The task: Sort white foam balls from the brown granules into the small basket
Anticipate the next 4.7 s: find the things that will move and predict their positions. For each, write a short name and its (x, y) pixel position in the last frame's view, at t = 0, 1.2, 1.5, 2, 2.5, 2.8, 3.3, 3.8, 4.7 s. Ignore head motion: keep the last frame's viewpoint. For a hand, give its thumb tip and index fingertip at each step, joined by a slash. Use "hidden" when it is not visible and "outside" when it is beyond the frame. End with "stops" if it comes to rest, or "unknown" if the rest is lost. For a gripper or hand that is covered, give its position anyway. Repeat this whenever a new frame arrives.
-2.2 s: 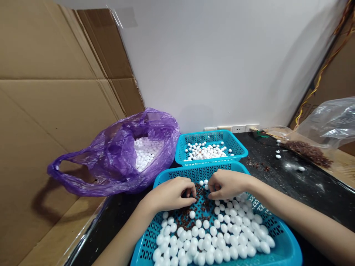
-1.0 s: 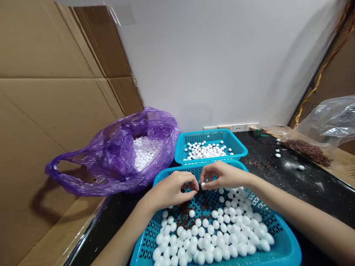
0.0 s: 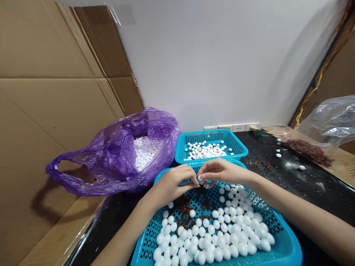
white foam ball: (200, 179) (199, 180) (199, 181) (199, 181) (198, 175) (209, 151) hidden hidden hidden
left hand: (198, 186)/(196, 188) (196, 185)/(192, 185) (195, 184)/(192, 185) (194, 183)/(193, 185) (196, 182)/(194, 178) (196, 183)/(194, 181) (194, 188)/(200, 189) (192, 197)/(198, 200) (195, 198)/(197, 199)
right hand: (200, 178)/(198, 180) (199, 182)/(198, 182) (199, 182)/(198, 183) (199, 183)/(199, 184) (199, 177)/(197, 177) (207, 153)/(210, 151) (210, 167)/(207, 170) (218, 202)/(219, 201) (218, 202)/(221, 199)

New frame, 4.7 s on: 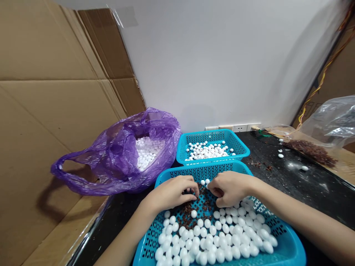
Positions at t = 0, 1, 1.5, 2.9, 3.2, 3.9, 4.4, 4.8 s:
white foam ball: hidden hidden hidden (200, 178) (200, 179) (200, 183) stops
left hand: (197, 198)/(198, 199) (194, 198)/(194, 200) (196, 191)/(198, 192) (193, 183)/(195, 186) (193, 183)/(194, 186) (194, 184)/(194, 187) (196, 185)/(193, 187) (196, 185)/(190, 185)
right hand: (219, 203)/(222, 200) (220, 205)/(221, 201) (215, 198)/(213, 195) (201, 179)/(198, 179) (201, 179)/(198, 180) (201, 183)/(197, 184) (201, 185)/(197, 186) (202, 187)/(199, 187)

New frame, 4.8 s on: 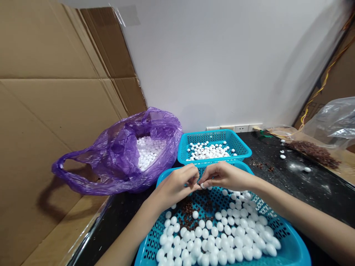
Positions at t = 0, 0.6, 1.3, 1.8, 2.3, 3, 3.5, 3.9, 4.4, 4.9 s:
white foam ball: (202, 185) (203, 184) (203, 180) (204, 177) (209, 164) (215, 151) hidden hidden hidden hidden
left hand: (198, 185)/(192, 186) (199, 184)/(191, 186) (201, 185)/(188, 187) (201, 183)/(188, 186) (202, 184)/(189, 186) (203, 187)/(199, 187) (200, 193)/(202, 195) (199, 196)/(205, 196) (198, 199)/(200, 199) (196, 191)/(199, 193)
right hand: (204, 187)/(201, 188) (205, 187)/(202, 186) (206, 179)/(198, 181) (206, 178)/(199, 179) (207, 163)/(208, 165) (213, 150)/(216, 147) (213, 154)/(212, 148) (208, 182)/(209, 186) (217, 192)/(218, 192) (215, 193)/(213, 192)

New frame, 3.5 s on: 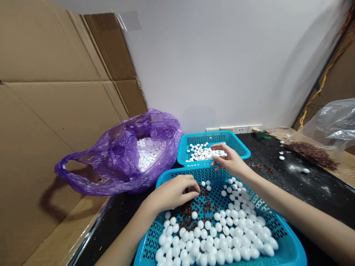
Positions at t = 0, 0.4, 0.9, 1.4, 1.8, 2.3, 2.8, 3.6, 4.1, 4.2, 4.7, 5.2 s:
white foam ball: (209, 188) (209, 188) (208, 192) (208, 195) (208, 195) (208, 194) (204, 183) (204, 179) (204, 179) (204, 180) (203, 185) (203, 185)
left hand: (199, 194)/(201, 195) (198, 196)/(204, 197) (197, 199)/(199, 199) (195, 192)/(198, 193) (188, 211)/(194, 200) (195, 193)/(201, 194) (197, 190)/(201, 191) (200, 187)/(203, 185) (200, 187)/(198, 186) (200, 187)/(197, 186) (201, 191)/(199, 189) (200, 192)/(202, 188)
right hand: (212, 155)/(212, 149) (207, 182)/(208, 186) (216, 193)/(217, 192) (214, 194)/(212, 193) (214, 194)/(212, 194) (213, 192)/(211, 193) (210, 185)/(206, 186) (206, 182)/(205, 177) (205, 182)/(205, 177) (205, 183)/(204, 177) (204, 188)/(201, 187) (204, 187)/(203, 187)

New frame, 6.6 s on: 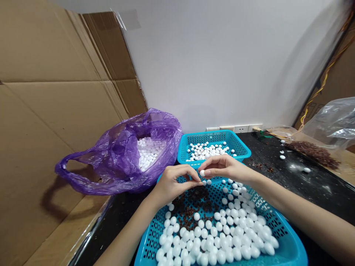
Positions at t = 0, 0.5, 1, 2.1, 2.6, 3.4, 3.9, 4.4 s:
white foam ball: (202, 173) (202, 177) stops
left hand: (202, 184)/(200, 184) (201, 184)/(199, 185) (202, 186)/(195, 184) (201, 186)/(195, 187) (199, 186)/(205, 176) (199, 181)/(204, 178) (198, 184)/(207, 174) (197, 181)/(205, 176)
right hand: (205, 175)/(200, 171) (205, 179)/(200, 176) (205, 181)/(200, 178) (204, 183)/(200, 180) (205, 179)/(203, 168) (203, 179)/(202, 174) stops

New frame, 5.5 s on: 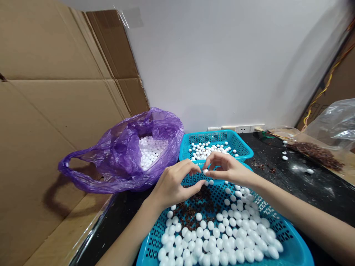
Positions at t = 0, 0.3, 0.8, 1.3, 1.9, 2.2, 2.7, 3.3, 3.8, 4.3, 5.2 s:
white foam ball: (206, 172) (204, 185) hidden hidden hidden hidden hidden hidden hidden hidden hidden
white foam ball: hidden hidden hidden hidden hidden hidden hidden (219, 198) (207, 182) (208, 172) (205, 173)
left hand: (200, 181)/(198, 177) (195, 175)/(187, 186) (197, 180)/(192, 187) (195, 197)/(198, 198) (193, 199)/(198, 195) (193, 201)/(197, 199) (191, 202)/(197, 200) (192, 197)/(197, 198) (198, 180)/(201, 180) (200, 179)/(204, 178) (200, 180)/(200, 179)
right hand: (207, 177)/(207, 171) (209, 189)/(205, 184) (211, 170)/(208, 170) (215, 180)/(208, 182) (218, 188)/(213, 191) (223, 204)/(220, 203) (226, 211)/(222, 205) (223, 202)/(219, 201) (214, 185)/(212, 181) (210, 175)/(213, 170) (209, 175)/(215, 169)

